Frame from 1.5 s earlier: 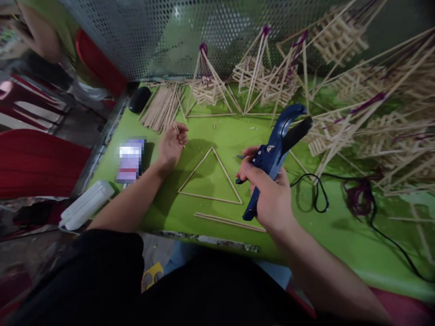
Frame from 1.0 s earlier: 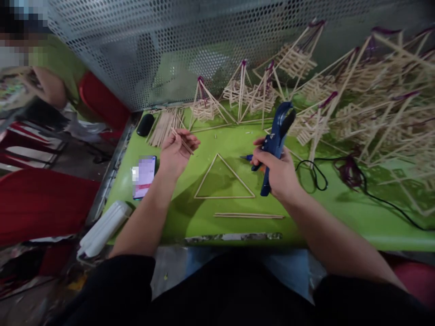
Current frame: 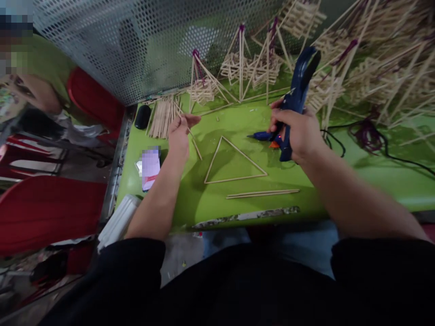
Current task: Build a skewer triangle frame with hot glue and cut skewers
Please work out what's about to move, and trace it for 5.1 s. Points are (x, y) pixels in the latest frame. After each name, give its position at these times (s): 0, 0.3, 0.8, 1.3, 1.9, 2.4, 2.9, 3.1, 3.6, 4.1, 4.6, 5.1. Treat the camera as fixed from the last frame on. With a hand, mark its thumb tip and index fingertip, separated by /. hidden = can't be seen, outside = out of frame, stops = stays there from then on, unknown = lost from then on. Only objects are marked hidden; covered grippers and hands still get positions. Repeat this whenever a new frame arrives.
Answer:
blue pipe cutter: (296, 98) (311, 92) (296, 99) (293, 108) (289, 120) (280, 127) (249, 147) (268, 123) (279, 108) (268, 116) (251, 138) (248, 144)
long wooden skewer: (263, 192) (263, 192) (270, 194) (242, 159) (258, 139) (240, 134) (219, 134) (216, 130) (221, 121) (222, 120) (237, 120) (246, 128)
short wooden stick: (182, 116) (207, 145) (249, 197) (222, 151) (201, 123) (223, 139) (227, 151) (225, 147) (223, 143) (225, 144) hidden hidden
left hand: (186, 112)/(192, 120) (233, 154)/(227, 157) (240, 195)/(237, 198) (240, 160)/(230, 163) (204, 131)/(200, 129) (235, 143)/(235, 147) (235, 149)/(235, 146) (227, 139)/(224, 134) (226, 144)/(225, 142) (229, 145)/(228, 139) (232, 149)/(235, 150) (227, 154)/(235, 156)
right hand: (264, 111)/(274, 109) (274, 108)/(281, 105) (263, 110)/(272, 112) unknown

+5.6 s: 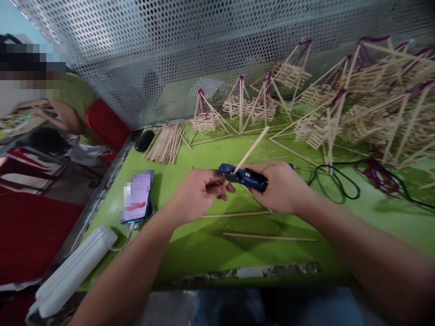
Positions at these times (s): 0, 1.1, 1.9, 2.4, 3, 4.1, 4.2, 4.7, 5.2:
blue pipe cutter: (246, 178) (249, 175) (241, 196) (237, 194) (241, 181) (235, 237) (235, 240) (235, 252) (305, 147)
long wooden skewer: (245, 158) (241, 162) (237, 176) (235, 170) (220, 152) (188, 156) (186, 157) (190, 151) (223, 167)
long wooden skewer: (270, 237) (270, 237) (270, 237) (270, 237) (270, 237) hidden hidden hidden (274, 192)
short wooden stick: hidden (221, 169) hidden hidden hidden (203, 171) stops
short wooden stick: hidden hidden hidden hidden hidden hidden (196, 164) (196, 155) (215, 165)
left hand: (224, 189)/(231, 195) (225, 176)/(223, 179) (231, 186)/(230, 198) (229, 186)/(225, 195) (222, 170)/(220, 180) unknown
right hand: (252, 190)/(247, 186) (243, 185)/(254, 189) (250, 203)/(246, 200) (248, 201)/(244, 195) (246, 188)/(239, 171) (258, 228)/(248, 230) (255, 233)/(244, 232) (257, 240)/(244, 242) (263, 169)/(273, 165)

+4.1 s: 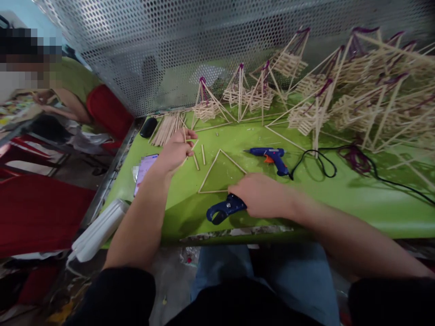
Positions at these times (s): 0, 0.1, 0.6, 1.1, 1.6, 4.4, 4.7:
blue pipe cutter: (230, 206) (230, 209) (230, 217) (286, 128) (297, 117) hidden (313, 105)
long wooden skewer: (191, 139) (189, 140) (192, 135) (221, 148) (243, 189) (255, 211) (250, 208)
long wooden skewer: hidden hidden hidden (262, 166) (269, 158) hidden (275, 143)
short wooden stick: hidden (198, 147) (198, 139) (214, 147) (241, 182) hidden hidden
right hand: (249, 199)/(241, 201) (247, 203)/(238, 203) (248, 208)/(237, 210) (253, 147)/(262, 144) (257, 135)/(272, 130) unknown

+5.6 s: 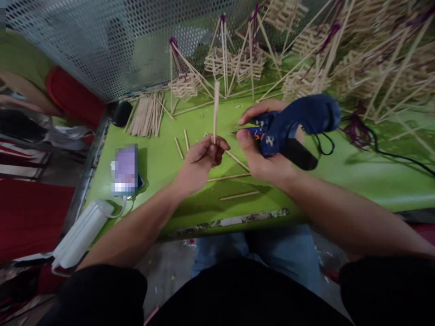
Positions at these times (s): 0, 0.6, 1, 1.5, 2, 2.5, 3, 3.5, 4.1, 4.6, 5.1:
blue pipe cutter: (285, 131) (270, 120) (285, 102) (243, 125) (234, 139) (234, 140) (238, 133) (231, 157) (231, 153) (237, 138) (249, 115)
long wooden skewer: (215, 115) (210, 124) (212, 122) (205, 103) (228, 115) (229, 115) (229, 110) (214, 129) (209, 125) hidden hidden
short wooden stick: (214, 145) (214, 149) (215, 148) hidden hidden hidden (202, 135) (197, 136) (189, 138) (186, 142) (186, 142)
left hand: (220, 142)/(223, 152) (220, 142)/(218, 148) (220, 142)/(221, 145) (213, 139)/(216, 145) (220, 141)/(217, 155) (218, 145)/(218, 155) (206, 132)/(213, 140) (212, 138)/(216, 154) (212, 130)/(208, 152) unknown
right hand: (230, 136)/(240, 118) (232, 127)/(238, 108) (239, 115)/(251, 96) (236, 141)/(228, 120) (237, 152)/(226, 140) (236, 152)/(231, 147) (226, 146)/(231, 147) (234, 163)/(229, 155) (229, 160)/(229, 149) (233, 148)/(228, 134) (236, 131)/(238, 113)

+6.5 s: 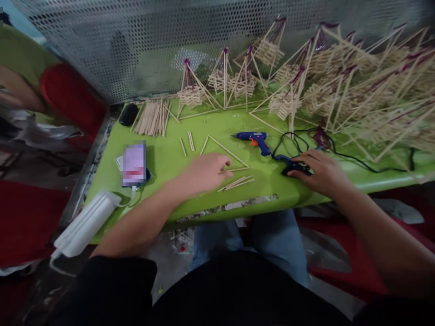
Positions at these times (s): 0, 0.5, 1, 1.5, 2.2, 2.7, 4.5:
skewer triangle frame: (217, 156) (217, 156) (217, 156) (217, 156) (217, 156) (217, 161) (216, 119)
left hand: (231, 174)/(228, 171) (192, 164)/(188, 166) (201, 142)/(203, 142) (181, 176)/(187, 169) (196, 189)/(193, 176) (196, 189)/(194, 177) (178, 113)/(174, 115)
right hand: (289, 172)/(284, 163) (265, 148)/(264, 150) (243, 148)/(242, 151) (254, 168)/(252, 160) (252, 175)/(247, 167) (252, 175)/(247, 168) unknown

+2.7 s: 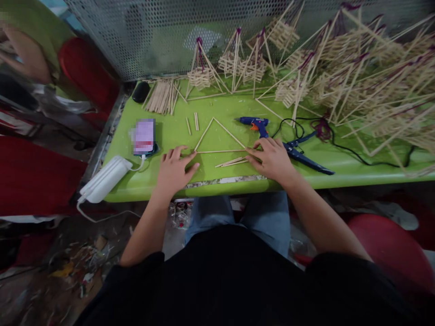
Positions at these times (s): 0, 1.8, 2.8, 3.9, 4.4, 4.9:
skewer triangle frame: (218, 140) (220, 98) (216, 97) stops
left hand: (197, 164)/(196, 154) (186, 86)/(182, 89) (181, 86)/(177, 86) (183, 88)/(174, 83) (182, 91)/(170, 87) (181, 90)/(171, 90)

